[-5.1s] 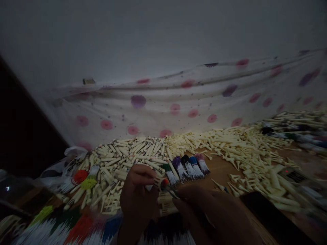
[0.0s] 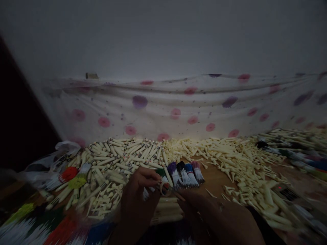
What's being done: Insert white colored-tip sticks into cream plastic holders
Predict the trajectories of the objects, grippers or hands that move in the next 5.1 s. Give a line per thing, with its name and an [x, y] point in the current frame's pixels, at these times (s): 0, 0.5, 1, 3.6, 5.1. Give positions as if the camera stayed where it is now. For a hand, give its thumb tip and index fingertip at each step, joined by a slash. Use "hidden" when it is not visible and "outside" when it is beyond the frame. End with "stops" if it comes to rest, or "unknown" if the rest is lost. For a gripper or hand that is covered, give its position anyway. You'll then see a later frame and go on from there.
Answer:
left hand: [159, 183]/[156, 187] [158, 183]/[154, 188] [158, 184]/[155, 183] [165, 194]/[172, 187] [163, 187]/[169, 184]

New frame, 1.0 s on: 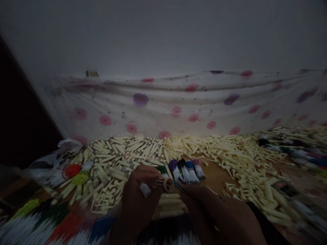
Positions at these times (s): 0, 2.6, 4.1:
left hand: [160, 180]/[157, 178] [167, 189]/[174, 183] [165, 183]/[170, 180]

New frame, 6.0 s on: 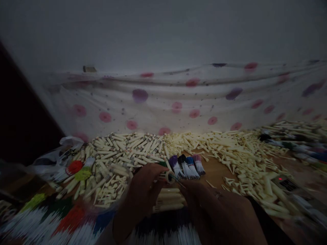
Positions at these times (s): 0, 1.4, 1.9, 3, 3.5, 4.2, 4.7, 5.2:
cream plastic holder tube: [167, 177] hidden [169, 219] [169, 217] [173, 219] [167, 228] [168, 230] [170, 232]
thin metal tool with teal end: [179, 182] hidden hidden hidden hidden outside outside outside
left hand: [164, 176]/[168, 173] [149, 221]/[153, 199] [36, 206]/[36, 208] unknown

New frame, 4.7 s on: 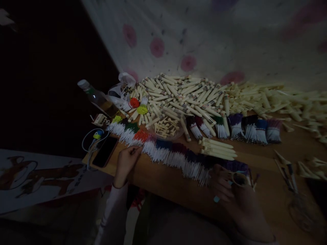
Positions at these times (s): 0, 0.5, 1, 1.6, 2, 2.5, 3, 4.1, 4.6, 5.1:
cream plastic holder tube: [238, 178] [239, 180] [231, 177] [229, 175] [230, 173] [233, 171] outside outside outside outside
thin metal tool with teal end: [217, 198] [217, 199] [211, 197] [208, 194] [209, 192] [211, 190] [255, 218] outside outside outside
left hand: [142, 148]/[141, 151] [145, 155]/[147, 150] [161, 171]/[166, 157] [142, 155]/[144, 145] [128, 147]/[131, 141] [112, 141]/[115, 140] [144, 142]/[144, 147] unknown
right hand: [223, 172]/[220, 174] [221, 174]/[220, 175] [215, 174]/[215, 176] [213, 169]/[212, 172] [215, 169]/[213, 170] [216, 168]/[215, 169] [271, 187]/[269, 190] outside outside outside

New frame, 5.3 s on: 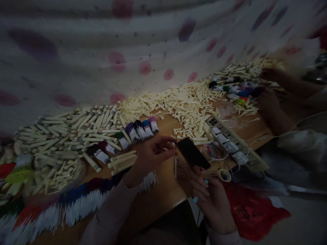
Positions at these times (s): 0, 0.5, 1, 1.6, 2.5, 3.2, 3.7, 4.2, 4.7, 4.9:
cream plastic holder tube: [220, 174] [211, 176] [211, 174] [214, 173] [213, 171] [212, 172] [196, 186] [166, 204] [151, 213] [150, 221]
thin metal tool with teal end: [196, 199] [192, 203] [192, 200] [195, 198] [195, 197] [195, 197] [176, 213] [143, 235] [126, 244] outside
white stick with purple tip: [176, 163] [166, 154] [170, 153] stops
white stick with blue tip: hidden [173, 149] [173, 149] [173, 149] [172, 149] [175, 142] [157, 169] [110, 191] [82, 200] [86, 199]
left hand: [177, 150]/[176, 142] [165, 143]/[164, 142] [168, 142]/[166, 141] [173, 143]/[171, 141] [172, 140]/[169, 138] [172, 133]/[170, 136] [165, 151]/[164, 146] [136, 167]/[137, 158] [118, 174]/[117, 165] [120, 173]/[120, 167]
right hand: [203, 177]/[202, 172] [201, 180]/[197, 177] [202, 178]/[198, 175] [202, 176]/[200, 173] [203, 175]/[200, 173] [202, 175]/[198, 174] [182, 180]/[173, 179] [152, 192]/[147, 195] [136, 198]/[133, 203] [135, 200]/[130, 204]

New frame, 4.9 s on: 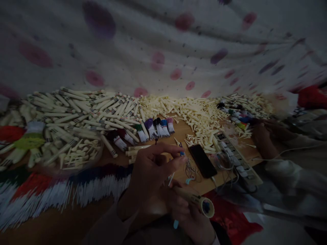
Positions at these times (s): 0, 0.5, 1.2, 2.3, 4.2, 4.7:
cream plastic holder tube: [200, 203] [184, 198] [196, 189] [209, 175] [209, 177] [210, 177]
thin metal tool with teal end: [176, 223] [172, 219] [186, 213] [203, 198] stops
white stick with blue tip: [174, 171] [172, 161] [186, 152] [188, 133] hidden hidden
left hand: [183, 158]/[184, 153] [179, 153]/[174, 154] [183, 155]/[184, 155] [184, 135]/[182, 131] unknown
right hand: [181, 185]/[174, 189] [173, 182]/[166, 186] [190, 181]/[187, 189] [208, 176]/[203, 178] [208, 177]/[204, 181] [210, 178]/[205, 182]

